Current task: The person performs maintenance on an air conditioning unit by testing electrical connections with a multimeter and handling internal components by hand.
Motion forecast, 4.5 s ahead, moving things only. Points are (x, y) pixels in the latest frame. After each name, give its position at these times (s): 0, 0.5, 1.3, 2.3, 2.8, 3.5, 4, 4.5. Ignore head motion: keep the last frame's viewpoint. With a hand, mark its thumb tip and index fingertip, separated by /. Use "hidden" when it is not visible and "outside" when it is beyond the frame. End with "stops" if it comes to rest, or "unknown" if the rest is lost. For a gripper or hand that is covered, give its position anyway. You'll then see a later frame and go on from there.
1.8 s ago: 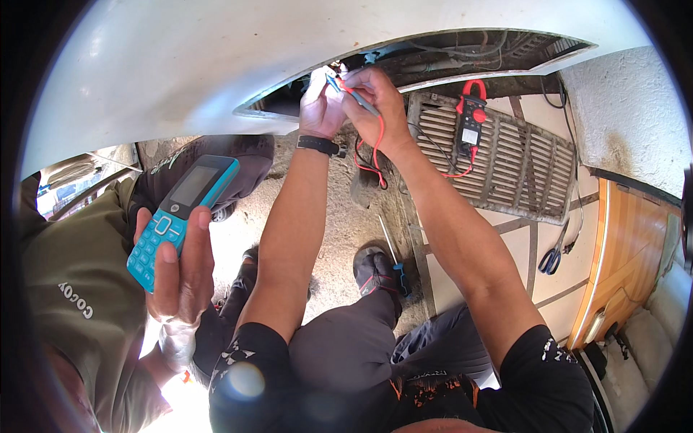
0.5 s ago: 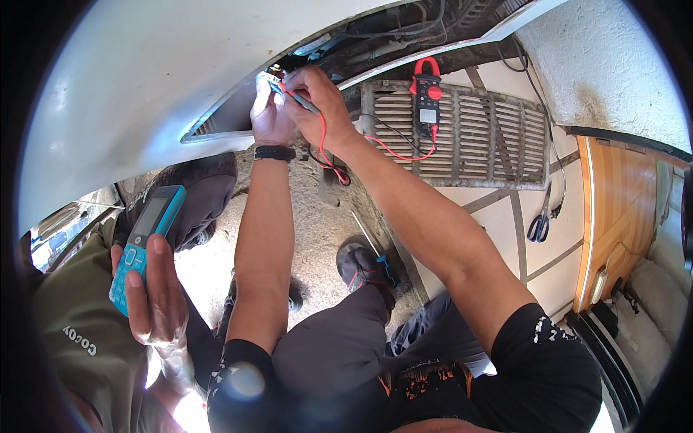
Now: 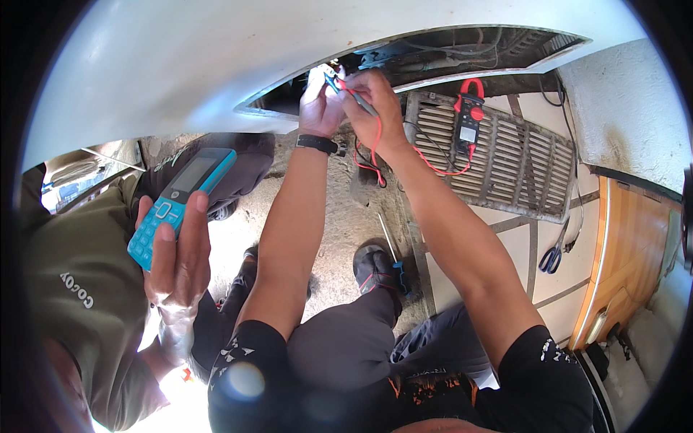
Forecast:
red multimeter probe: (358, 100) (359, 94) (355, 98) (370, 101) (413, 149) (425, 223) (435, 193) hidden
black multimeter probe: (332, 84) (337, 97) (333, 92) (341, 103) (344, 107) (346, 109) hidden hidden
left hand: (319, 72)/(323, 66) (307, 70)/(327, 63) (316, 79)/(327, 59) (313, 78)/(327, 59) (317, 71)/(326, 64) (325, 76)/(330, 66) (334, 67)/(338, 61) (308, 66)/(319, 66)
right hand: (345, 98)/(352, 85) (344, 83)/(346, 59) (345, 90)/(337, 63) (357, 101)/(356, 70) (410, 163)/(409, 147) (435, 227)/(434, 220) (445, 220)/(442, 212) (340, 164)/(341, 158)

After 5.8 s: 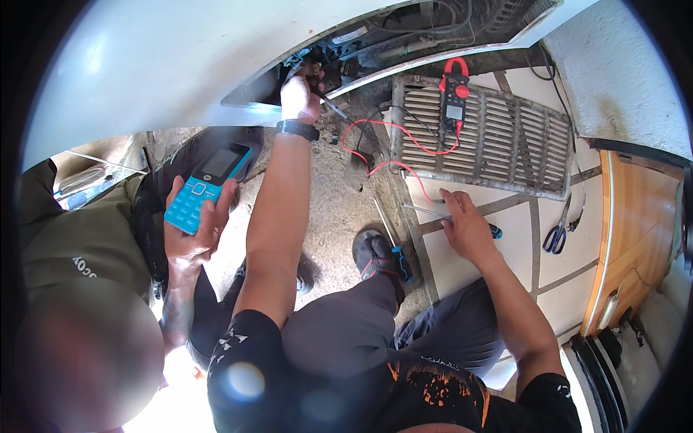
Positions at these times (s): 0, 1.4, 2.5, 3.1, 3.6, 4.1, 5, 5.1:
red multimeter probe: (435, 200) (458, 188) stops
black multimeter probe: (332, 107) (331, 111) (342, 102) (347, 105) stops
small brass component with wire: hidden (303, 76) (310, 75) (310, 79) (313, 74) (316, 72) (322, 61) (319, 61)
left hand: (303, 64)/(310, 61) (301, 74)/(299, 71) (304, 75)/(308, 69) (306, 79)/(308, 75) (308, 81)/(303, 67) (315, 78)/(309, 68) (319, 66)/(309, 56) (318, 67)/(308, 57)
right hand: (448, 223)/(444, 193) (521, 250)/(532, 234) stops

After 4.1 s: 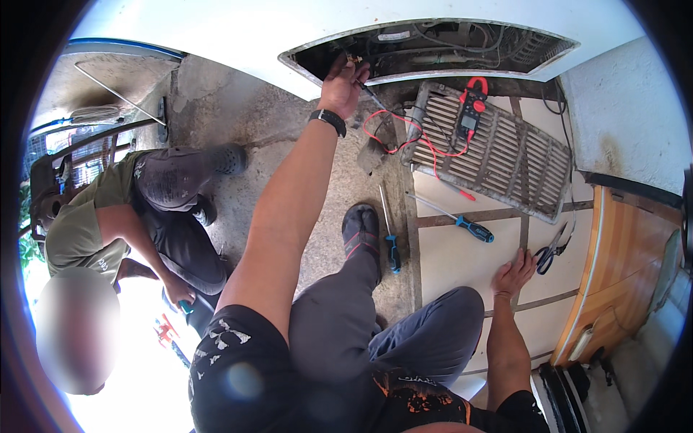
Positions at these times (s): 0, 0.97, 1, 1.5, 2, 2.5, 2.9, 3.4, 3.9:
left hand: (353, 64)/(349, 54) (357, 56)/(351, 45) (356, 56)/(349, 45) (347, 62)/(344, 46) (344, 64)/(343, 51) (357, 63)/(353, 62) (363, 70)/(357, 66) (365, 71)/(365, 66) (334, 38)/(353, 35)

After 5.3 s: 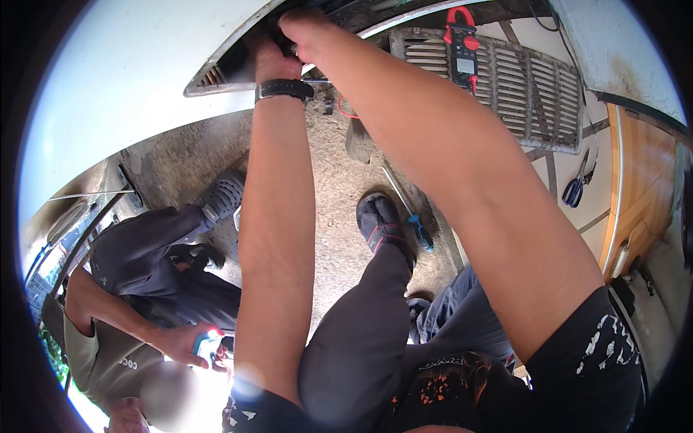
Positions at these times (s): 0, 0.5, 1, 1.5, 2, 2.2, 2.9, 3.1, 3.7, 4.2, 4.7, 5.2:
small brass component with wire: hidden hidden hidden hidden hidden (293, 31) (382, 124) (387, 174) (345, 190) stops
white plastic parts container: hidden hidden hidden hidden hidden hidden (268, 189) (268, 189) (268, 189) (276, 180) stops
left hand: (253, 17)/(276, 6) (245, 15)/(268, 8) (237, 19)/(265, 7) (245, 19)/(273, 5) (250, 20)/(272, 4) (243, 30)/(260, 17) (276, 46)/(282, 37) (331, 136)/(317, 115) (277, 210)/(272, 205) (274, 187)/(262, 174) (272, 185)/(261, 175) (262, 192)/(254, 192)
right hand: (281, 17)/(283, 17) (267, 20)/(271, 19) (266, 25)/(269, 22) (276, 24)/(277, 20) (283, 21)/(284, 17) (297, 34)/(293, 29) (378, 108)/(374, 100) (385, 151)/(382, 142) (335, 170)/(338, 165) (353, 180)/(357, 157) (361, 192)/(361, 173) (354, 196)/(350, 180)

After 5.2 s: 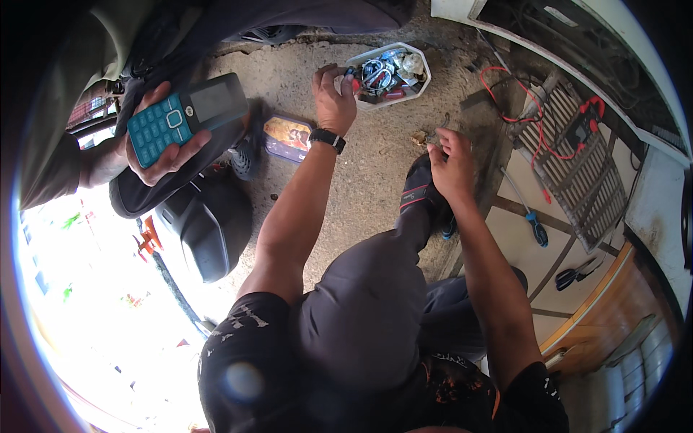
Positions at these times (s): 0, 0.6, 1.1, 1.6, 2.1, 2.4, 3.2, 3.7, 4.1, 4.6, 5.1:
small black component: (344, 82) (422, 137) (498, 182) (443, 186) (446, 178) (448, 182) (451, 184) (446, 193) (455, 193) (450, 181) (444, 178)
left hand: (349, 77)/(341, 71) (413, 141)/(416, 132) (363, 80)/(359, 69) (362, 76)/(353, 66) (354, 64)/(349, 69) (352, 70)/(354, 76) (351, 83)/(346, 81) (354, 76)/(354, 80) (365, 75)/(361, 81) (372, 75)/(359, 74) (358, 77)/(348, 66)
right hand: (431, 145)/(440, 130) (429, 140)/(428, 133) (494, 191)/(496, 175) (439, 191)/(440, 184) (444, 186)/(444, 181) (443, 186)/(441, 183) (456, 183)/(446, 177) (456, 192)/(444, 184) (465, 191)/(451, 184) (461, 179)/(445, 172) (453, 178)/(444, 171)

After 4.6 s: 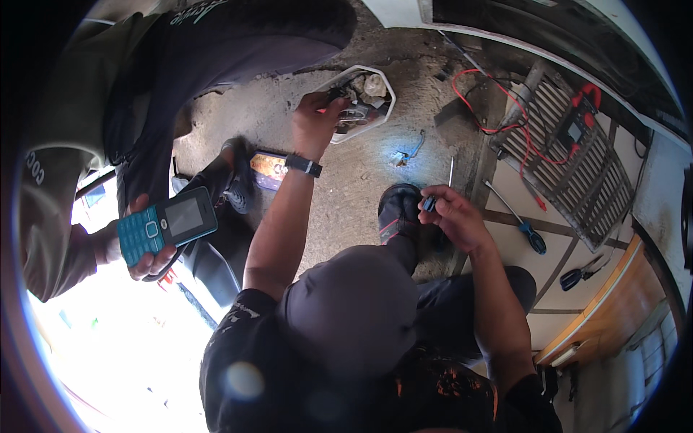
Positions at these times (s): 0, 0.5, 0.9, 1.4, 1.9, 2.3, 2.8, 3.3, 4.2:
black hard-shell tool case: (208, 282) (208, 282) (208, 282) (208, 282) (208, 282) (161, 293) (174, 297) (178, 323) (199, 311)
left hand: (338, 100)/(327, 100) (324, 106)/(313, 96) (318, 108)/(310, 97) (322, 107)/(319, 96) (299, 257)/(284, 245) (227, 271)/(219, 271) (229, 212)/(214, 203) (227, 256)/(202, 247) (228, 282)/(227, 277)
right hand: (439, 202)/(424, 194) (433, 198)/(424, 190) (432, 202)/(425, 189) (436, 198)/(430, 186) (452, 210)/(450, 194) (466, 215)/(459, 202) (466, 217)/(464, 205) (469, 203)/(468, 192) (498, 191)/(502, 185)

